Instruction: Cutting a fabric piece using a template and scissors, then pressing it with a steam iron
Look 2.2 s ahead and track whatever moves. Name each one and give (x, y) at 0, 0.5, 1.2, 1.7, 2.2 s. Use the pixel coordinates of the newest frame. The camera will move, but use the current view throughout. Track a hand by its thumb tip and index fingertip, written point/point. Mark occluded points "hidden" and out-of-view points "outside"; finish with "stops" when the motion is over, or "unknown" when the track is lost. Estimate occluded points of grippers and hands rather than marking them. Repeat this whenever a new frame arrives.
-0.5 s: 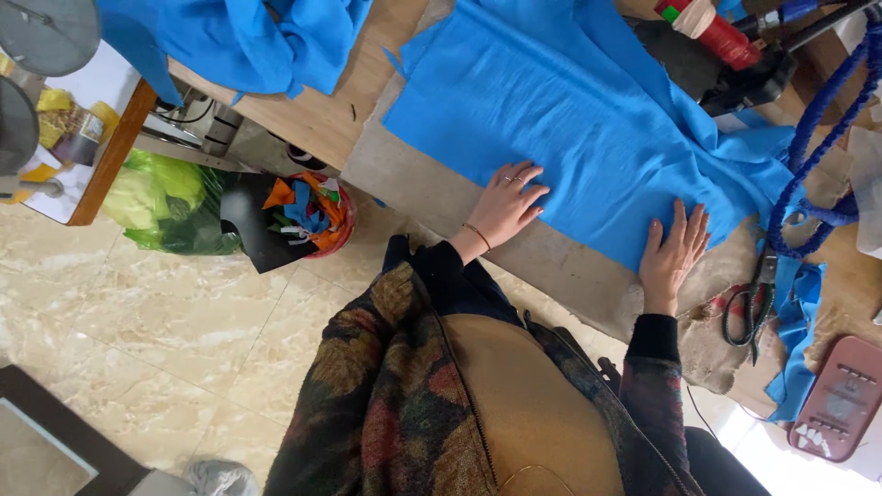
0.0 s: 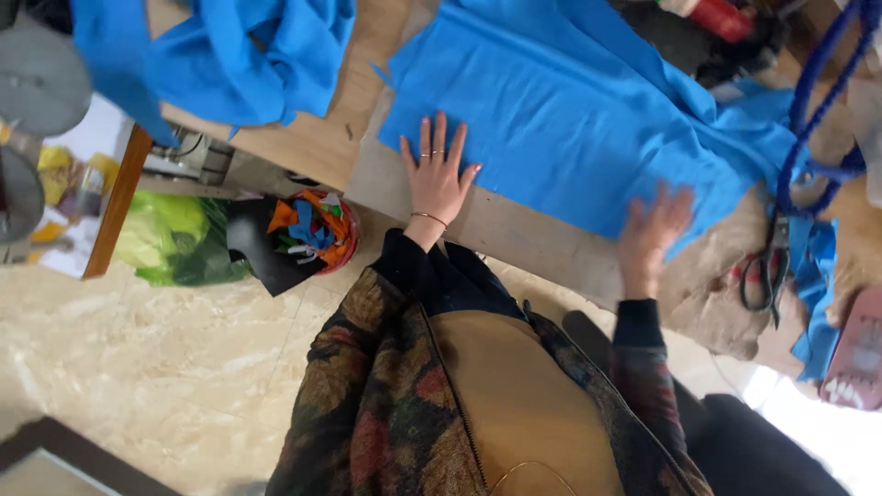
left hand: (480, 160)/(465, 121) (526, 195)/(536, 156) (592, 233)/(614, 197) (660, 248)/(685, 211) (672, 243)/(700, 212)
right hand: (633, 200)/(663, 181) (572, 208)/(601, 186) (693, 244)/(726, 232) (744, 293)/(781, 276) (755, 301)/(783, 280)

